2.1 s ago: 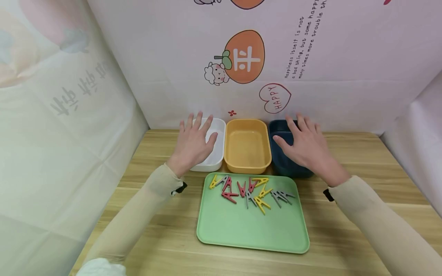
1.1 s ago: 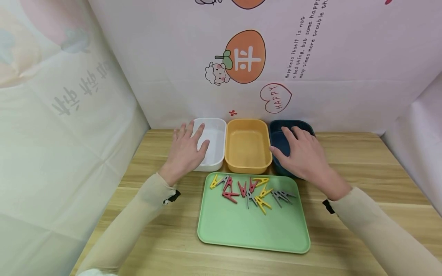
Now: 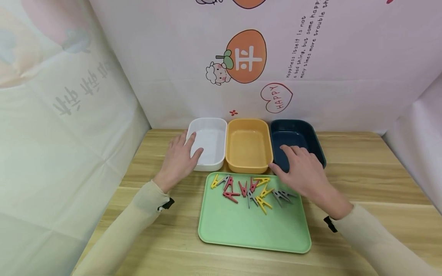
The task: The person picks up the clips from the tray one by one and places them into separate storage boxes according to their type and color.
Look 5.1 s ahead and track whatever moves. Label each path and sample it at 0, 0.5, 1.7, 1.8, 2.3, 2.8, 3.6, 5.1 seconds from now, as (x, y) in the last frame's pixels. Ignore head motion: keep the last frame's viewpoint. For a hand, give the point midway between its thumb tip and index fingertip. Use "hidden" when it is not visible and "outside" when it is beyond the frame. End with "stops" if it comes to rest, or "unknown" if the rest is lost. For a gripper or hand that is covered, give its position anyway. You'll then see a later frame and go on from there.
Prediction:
yellow clothespin: (262, 204) (262, 204) (262, 204) (262, 204) (262, 203) (264, 203) (268, 204) (270, 196)
left hand: (202, 140) (196, 146) (189, 157) stops
right hand: (281, 156) (277, 173) (272, 202) (272, 202) (270, 208) (272, 211) (278, 210) (280, 198)

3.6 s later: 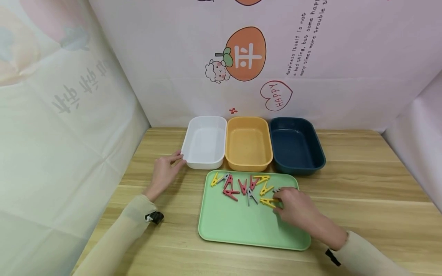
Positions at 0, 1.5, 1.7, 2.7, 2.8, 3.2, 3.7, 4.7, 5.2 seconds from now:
yellow clothespin: (268, 202) (269, 194) (269, 191) (263, 165) (262, 163) (259, 154) (255, 148) (235, 141) (228, 139)
right hand: (277, 208) (280, 196) (280, 192) (276, 168) (275, 165) (271, 156) (267, 150) (246, 142) (237, 141)

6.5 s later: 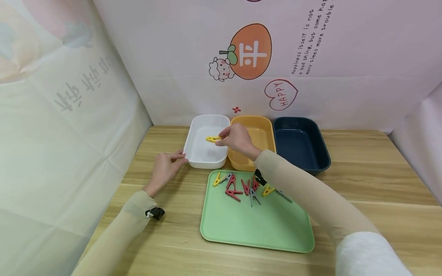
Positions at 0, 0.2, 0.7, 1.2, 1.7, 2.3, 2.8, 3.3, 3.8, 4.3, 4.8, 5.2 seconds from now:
yellow clothespin: (214, 140) (213, 139) (212, 139) (211, 141) (209, 142) (208, 150) stops
right hand: (222, 141) (221, 140) (219, 140) (217, 142) (215, 143) (214, 142) (225, 148) (243, 159) (259, 168) (272, 179) (278, 187) (281, 193)

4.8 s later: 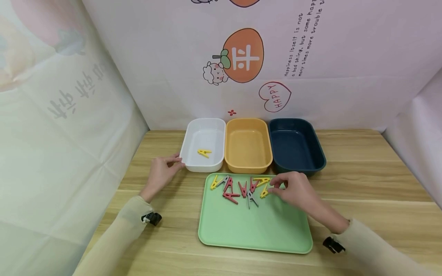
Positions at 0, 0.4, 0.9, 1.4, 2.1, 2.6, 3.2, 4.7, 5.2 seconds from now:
gray clothespin: (251, 199) (251, 199) (251, 199) (251, 199) (250, 197) (251, 197) (256, 203) (266, 209) (266, 209)
right hand: (274, 188) (277, 194) (278, 196) (265, 205) (255, 207) (255, 205) (263, 208) (275, 215) (276, 216)

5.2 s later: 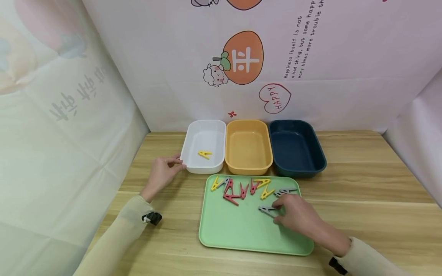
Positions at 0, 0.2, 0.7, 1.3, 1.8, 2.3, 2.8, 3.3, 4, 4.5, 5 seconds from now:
gray clothespin: (267, 210) (268, 210) (269, 210) (271, 211) (270, 209) (269, 202) (269, 196) (269, 185) (270, 169) (268, 160) (262, 152)
right hand: (277, 217) (278, 217) (279, 217) (281, 217) (281, 214) (280, 206) (280, 197) (282, 188) (283, 172) (280, 164) (274, 154)

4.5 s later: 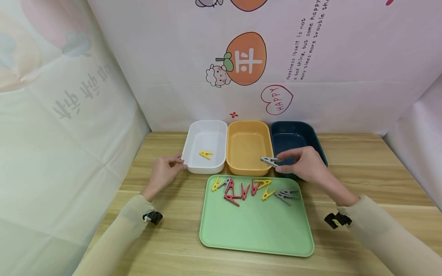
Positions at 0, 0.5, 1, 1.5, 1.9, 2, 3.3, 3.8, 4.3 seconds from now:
gray clothespin: (269, 161) (263, 153) (256, 145) (251, 145) (248, 146) (248, 147) (248, 153) stops
right hand: (282, 165) (275, 155) (266, 147) (260, 146) (257, 147) (256, 148) (256, 156) (262, 162) (268, 177)

